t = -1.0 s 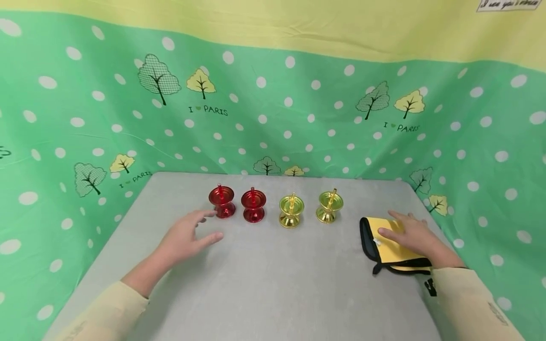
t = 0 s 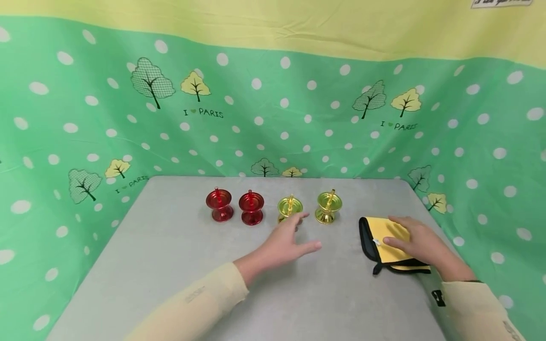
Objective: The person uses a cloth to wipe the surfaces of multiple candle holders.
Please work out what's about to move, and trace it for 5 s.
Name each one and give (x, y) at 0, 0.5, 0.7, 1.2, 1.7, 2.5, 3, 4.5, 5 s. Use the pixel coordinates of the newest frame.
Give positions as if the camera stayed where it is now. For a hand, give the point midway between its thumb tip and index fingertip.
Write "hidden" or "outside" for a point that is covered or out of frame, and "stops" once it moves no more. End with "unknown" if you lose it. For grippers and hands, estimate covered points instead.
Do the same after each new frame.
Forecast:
gold candle holder: (328, 207) (328, 207) (328, 207) (329, 204) (329, 204) (340, 221) (327, 234) (280, 234) (276, 232)
yellow cloth with black trim: (392, 243) (392, 243) (392, 243) (392, 243) (391, 244) (391, 244) (389, 234) (325, 247) (323, 248)
left hand: (312, 229) (324, 208) (325, 204) (327, 201) (327, 203) (343, 217) (331, 231) (284, 235) (281, 235)
right hand: (386, 232) (386, 233) (385, 233) (382, 242) (379, 251) (379, 250) (391, 235) (320, 233) (316, 231)

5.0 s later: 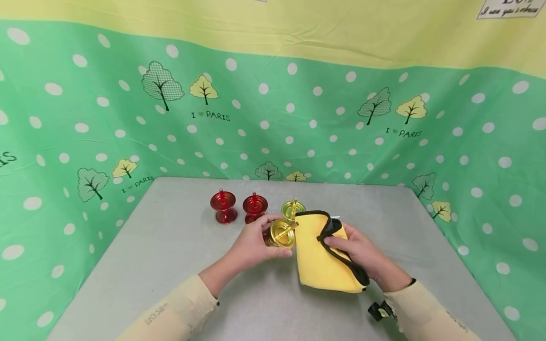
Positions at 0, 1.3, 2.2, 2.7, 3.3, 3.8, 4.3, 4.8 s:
yellow cloth with black trim: (327, 252) (317, 250) (304, 255) (313, 250) (312, 231) (307, 238) (299, 234) (295, 233)
right hand: (320, 235) (315, 236) (293, 243) (309, 237) (307, 235) (303, 242) (294, 243) (292, 238)

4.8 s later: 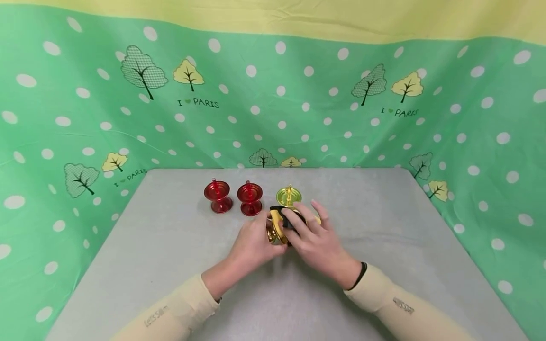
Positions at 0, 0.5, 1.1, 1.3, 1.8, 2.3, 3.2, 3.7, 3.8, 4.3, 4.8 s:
gold candle holder: (272, 231) (273, 231) (279, 229) (280, 232) (280, 243) (279, 241) (275, 228) (273, 231) (273, 232) (277, 245) (279, 234)
yellow cloth with black trim: (288, 222) (299, 214) (303, 234) (304, 239) (306, 250) (306, 246) (310, 232) (295, 240) (296, 241) (300, 243) (300, 243)
left hand: (278, 234) (277, 232) (283, 231) (287, 236) (292, 242) (290, 240) (277, 222) (280, 224) (281, 225) (284, 237) (285, 232)
right hand: (285, 228) (299, 214) (297, 226) (293, 229) (294, 240) (299, 234) (304, 224) (289, 235) (290, 236) (296, 238) (296, 238)

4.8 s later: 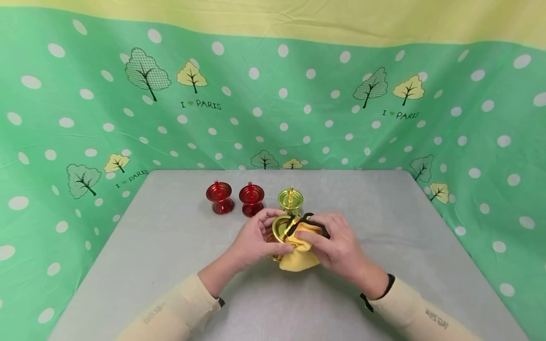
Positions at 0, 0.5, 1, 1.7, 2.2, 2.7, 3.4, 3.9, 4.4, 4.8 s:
gold candle holder: (282, 235) (298, 234) (296, 233) (298, 234) (298, 233) (295, 228) (296, 229) (293, 227) (297, 226) (296, 222)
yellow cloth with black trim: (303, 244) (317, 235) (316, 237) (319, 236) (316, 241) (317, 248) (321, 243) (318, 243) (323, 242) (319, 247)
left hand: (288, 233) (296, 238) (299, 243) (298, 247) (298, 244) (293, 239) (292, 235) (293, 231) (296, 238) (289, 229)
right hand: (298, 239) (315, 224) (314, 227) (314, 226) (315, 229) (311, 226) (312, 227) (313, 226) (316, 226) (310, 228)

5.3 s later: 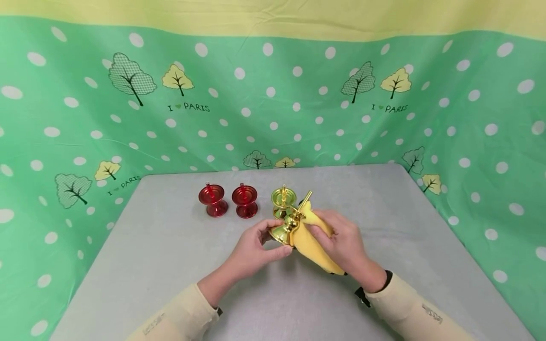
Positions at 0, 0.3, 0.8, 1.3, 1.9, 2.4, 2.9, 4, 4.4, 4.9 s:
yellow cloth with black trim: (315, 241) (311, 234) (310, 230) (310, 233) (313, 228) (306, 239) (304, 234) stops
left hand: (285, 237) (287, 236) (288, 236) (292, 242) (291, 232) (287, 229) (284, 230) (281, 224) (286, 224) (286, 229)
right hand: (306, 221) (305, 220) (305, 219) (305, 228) (310, 223) (299, 230) (297, 225) (295, 225) stops

